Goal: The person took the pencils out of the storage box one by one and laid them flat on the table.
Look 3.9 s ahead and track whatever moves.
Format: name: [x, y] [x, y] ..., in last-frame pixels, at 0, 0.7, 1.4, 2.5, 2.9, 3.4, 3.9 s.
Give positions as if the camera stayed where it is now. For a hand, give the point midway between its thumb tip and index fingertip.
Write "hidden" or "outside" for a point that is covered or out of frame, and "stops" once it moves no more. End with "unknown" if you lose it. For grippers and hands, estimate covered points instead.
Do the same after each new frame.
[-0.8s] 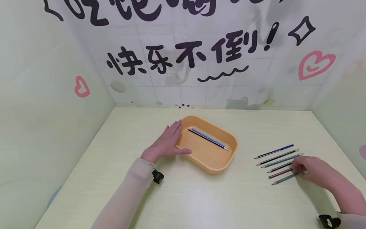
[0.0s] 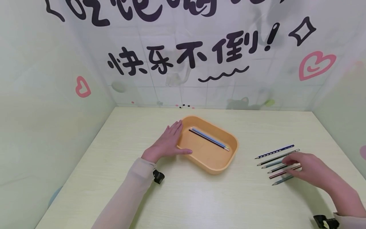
right hand: [277, 168] [260, 159] [239, 153] [212, 147] [207, 144] [202, 140] [201, 141]

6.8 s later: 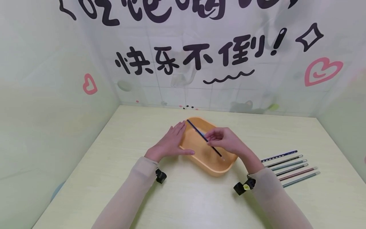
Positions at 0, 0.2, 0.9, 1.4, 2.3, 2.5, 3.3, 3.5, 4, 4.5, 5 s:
dark navy pencil: [206, 140] [207, 139] [221, 138] [235, 140] [260, 142] [264, 144] [269, 149] stops
right hand: [201, 141] [202, 141] [217, 141] [230, 142] [253, 144] [257, 146] [265, 148] [265, 148] [264, 150] [260, 149] [251, 143]

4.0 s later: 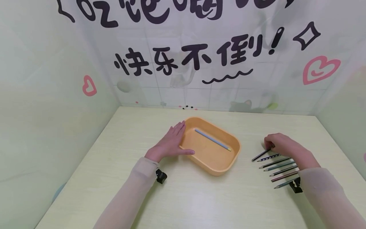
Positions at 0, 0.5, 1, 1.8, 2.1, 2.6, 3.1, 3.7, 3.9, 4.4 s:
right hand: [264, 148] [260, 148] [250, 142] [226, 139] [217, 143] [212, 147] [212, 147] [212, 149] [209, 150] [206, 151]

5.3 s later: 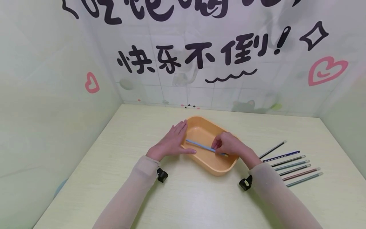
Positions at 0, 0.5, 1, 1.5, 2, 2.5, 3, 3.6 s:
light blue pencil: [208, 149] [207, 142] [211, 131] [222, 128] [242, 130] [263, 134] [268, 140] hidden
right hand: [209, 151] [210, 147] [215, 139] [225, 137] [241, 134] [259, 135] [267, 140] unknown

